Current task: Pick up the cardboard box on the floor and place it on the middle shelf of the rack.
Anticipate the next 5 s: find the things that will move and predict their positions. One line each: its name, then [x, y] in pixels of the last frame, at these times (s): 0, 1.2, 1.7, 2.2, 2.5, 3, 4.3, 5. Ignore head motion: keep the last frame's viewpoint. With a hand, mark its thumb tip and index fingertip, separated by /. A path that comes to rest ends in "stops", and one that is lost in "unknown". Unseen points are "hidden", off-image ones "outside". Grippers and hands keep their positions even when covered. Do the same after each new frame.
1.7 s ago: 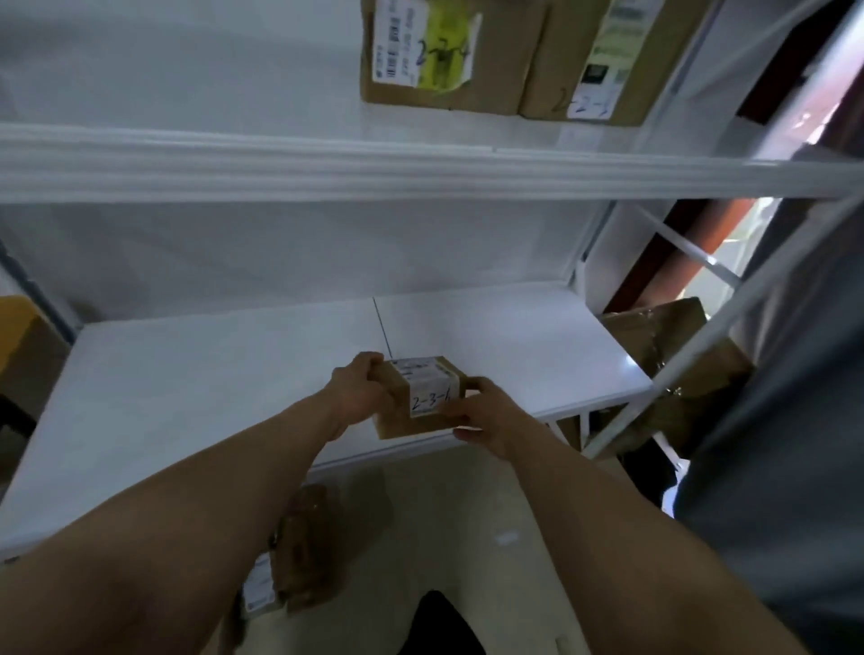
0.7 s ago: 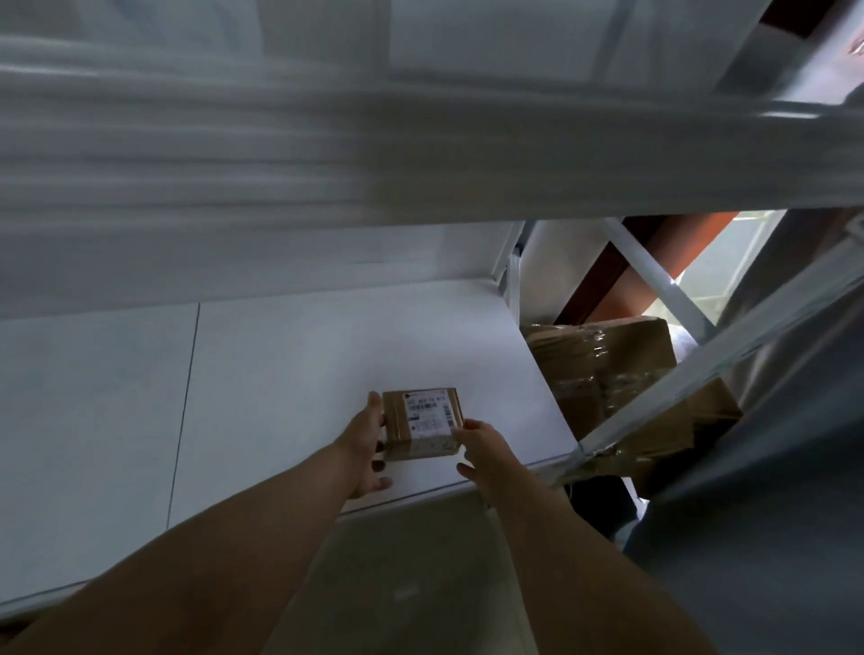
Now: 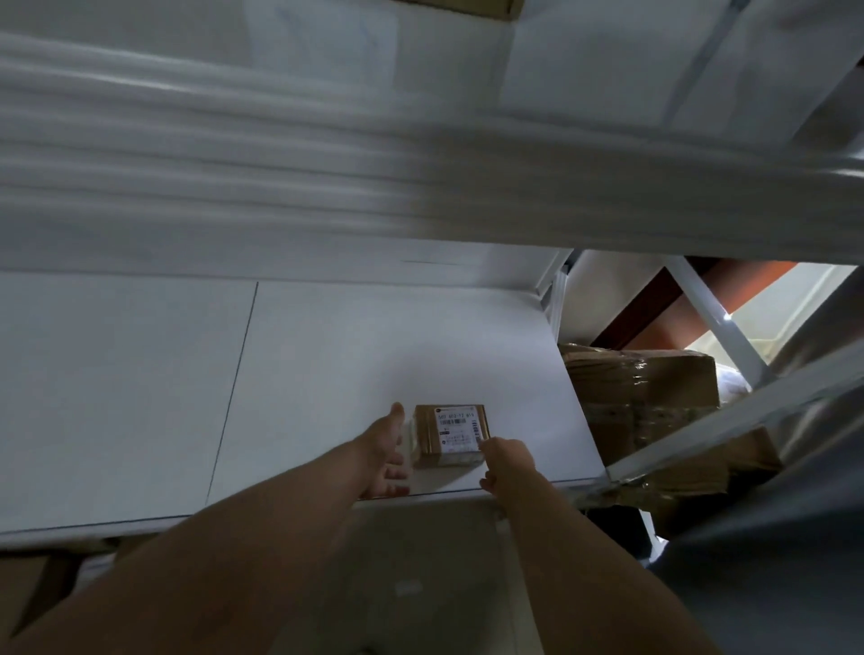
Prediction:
left hand: [400, 408]/[403, 442] outside outside outside outside outside unknown
right hand: [481, 448]/[480, 448] outside outside outside outside outside unknown

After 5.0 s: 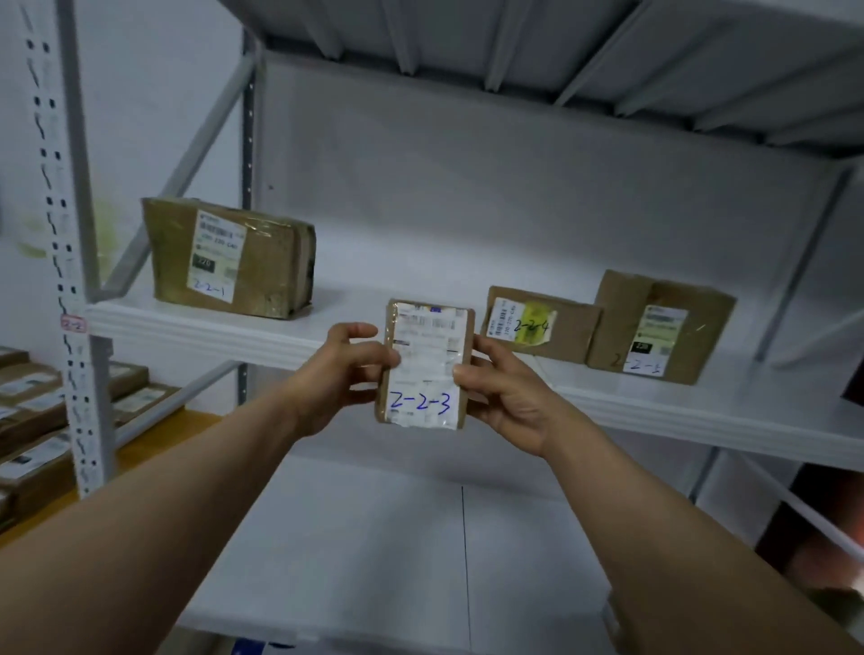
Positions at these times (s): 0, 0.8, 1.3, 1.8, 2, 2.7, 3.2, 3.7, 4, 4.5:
small cardboard box marked 2-2-3: [425, 365] [438, 300] [457, 304] [464, 304] [464, 304] [464, 304] hidden hidden hidden hidden
left hand: [396, 366]/[384, 338] [411, 322]/[399, 281] [430, 323]/[432, 304] [431, 322]/[422, 297] [414, 298]/[417, 287] [338, 507]/[336, 520] outside outside outside outside
right hand: [446, 379]/[451, 341] [458, 319]/[465, 294] [482, 324]/[474, 311] [487, 326]/[484, 316] [485, 320]/[483, 313] [392, 472]/[392, 504] outside outside outside outside

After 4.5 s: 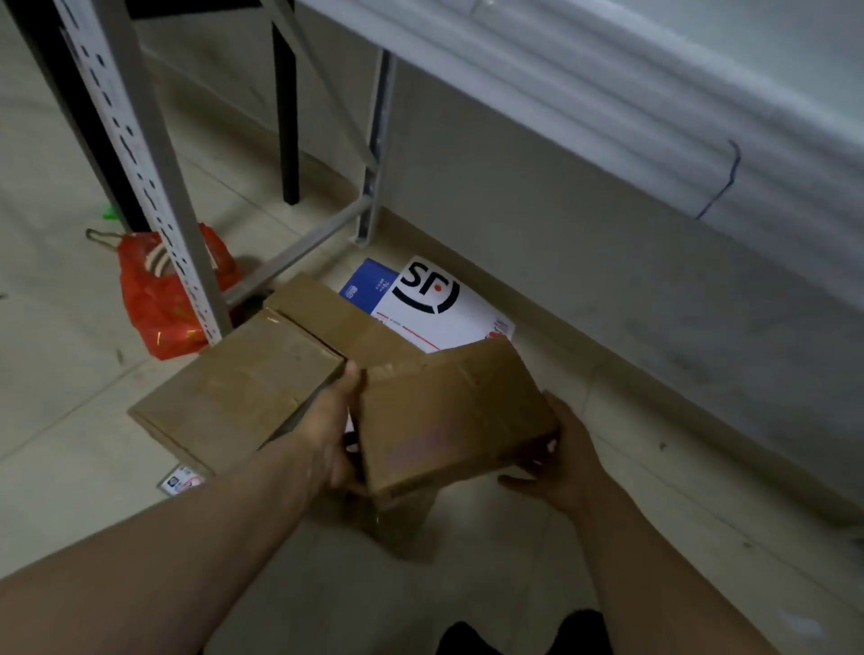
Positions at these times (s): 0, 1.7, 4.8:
cardboard box with purple print marked 2-1-3: [452, 419] [424, 415] hidden
left hand: [367, 363]/[388, 400] [342, 412]/[370, 334] unknown
right hand: [540, 396]/[520, 409] [500, 400]/[519, 360] unknown

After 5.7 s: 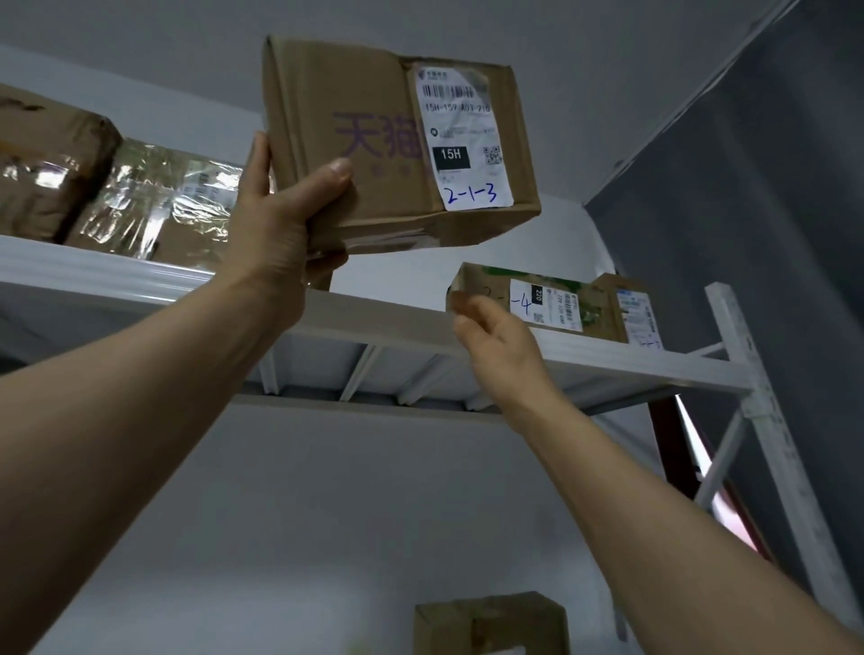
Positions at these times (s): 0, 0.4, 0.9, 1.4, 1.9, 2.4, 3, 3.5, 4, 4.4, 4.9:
cardboard box with purple print marked 2-1-3: [402, 149] [406, 164] [431, 154] [429, 186] [428, 209] [439, 244] [428, 263] [421, 269] [422, 270] [418, 277] [418, 277]
flat cardboard box with green tape marked 2-1-4: [533, 300] [537, 302] [542, 304] [565, 314] [580, 320] [580, 320] [580, 320] [580, 320] [580, 320] [580, 320] hidden
left hand: [354, 170]/[306, 130] [379, 194]/[308, 151] [432, 190]/[345, 140] [429, 218]/[355, 163] [418, 229]/[356, 175] [420, 229]/[402, 241] [367, 273]/[370, 262] [359, 282]/[378, 278] [358, 287]/[376, 278] [383, 322]/[396, 316] [145, 512]/[160, 522]
right hand: [459, 317]/[451, 296] [453, 301]/[439, 295] [440, 284]/[453, 319] [453, 290]/[475, 315] [522, 292]/[515, 287] [509, 294]/[509, 285] [489, 296]/[492, 293] [487, 301]/[482, 309] [489, 302]/[477, 315] [441, 316]/[436, 309] [243, 485]/[255, 538]

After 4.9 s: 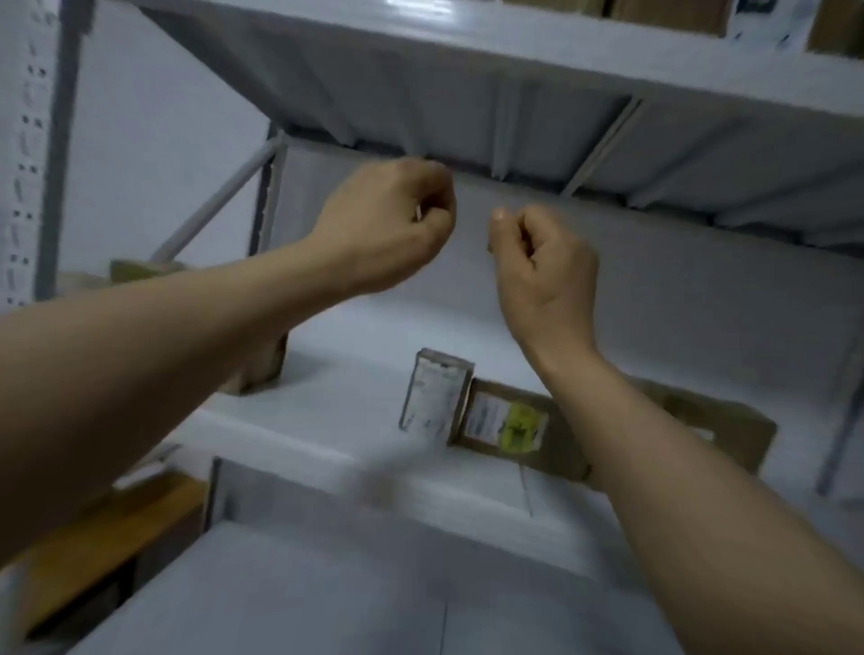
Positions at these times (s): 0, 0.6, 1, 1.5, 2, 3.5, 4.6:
left hand: [439, 209]/[445, 222] [35, 634]/[56, 630] outside outside outside outside outside
right hand: [504, 208]/[505, 257] [108, 609]/outside outside outside outside outside outside

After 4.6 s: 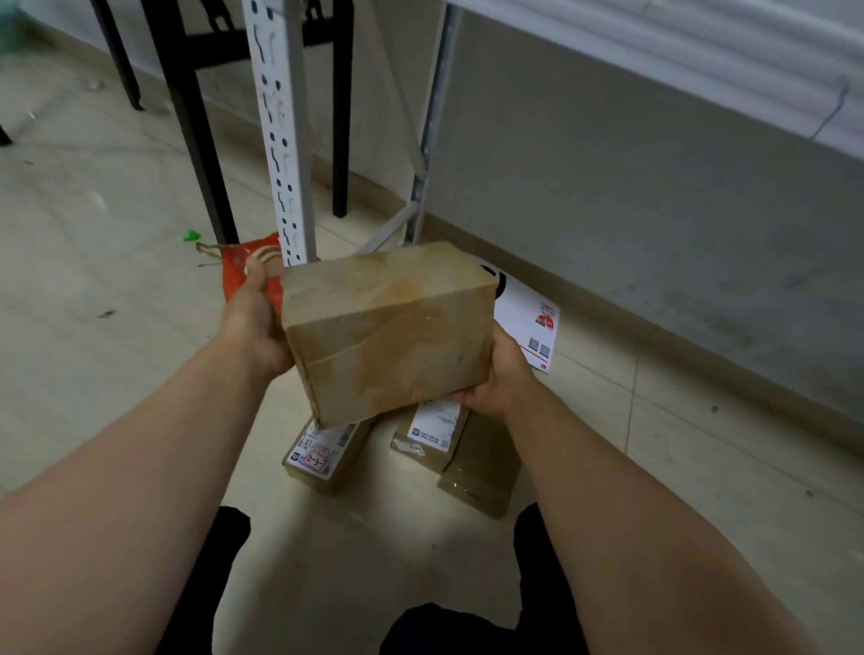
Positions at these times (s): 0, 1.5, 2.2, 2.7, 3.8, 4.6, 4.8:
large cardboard box marked 2-2-2: [389, 331] [389, 368] [404, 349] [413, 254] outside hidden hidden
left hand: [260, 250]/[324, 275] [350, 321]/[335, 255] [353, 239]/[306, 207] [321, 296]/[361, 246] unknown
right hand: [474, 311]/[449, 330] [483, 244]/[454, 271] [439, 317]/[428, 274] [479, 244]/[460, 177] unknown

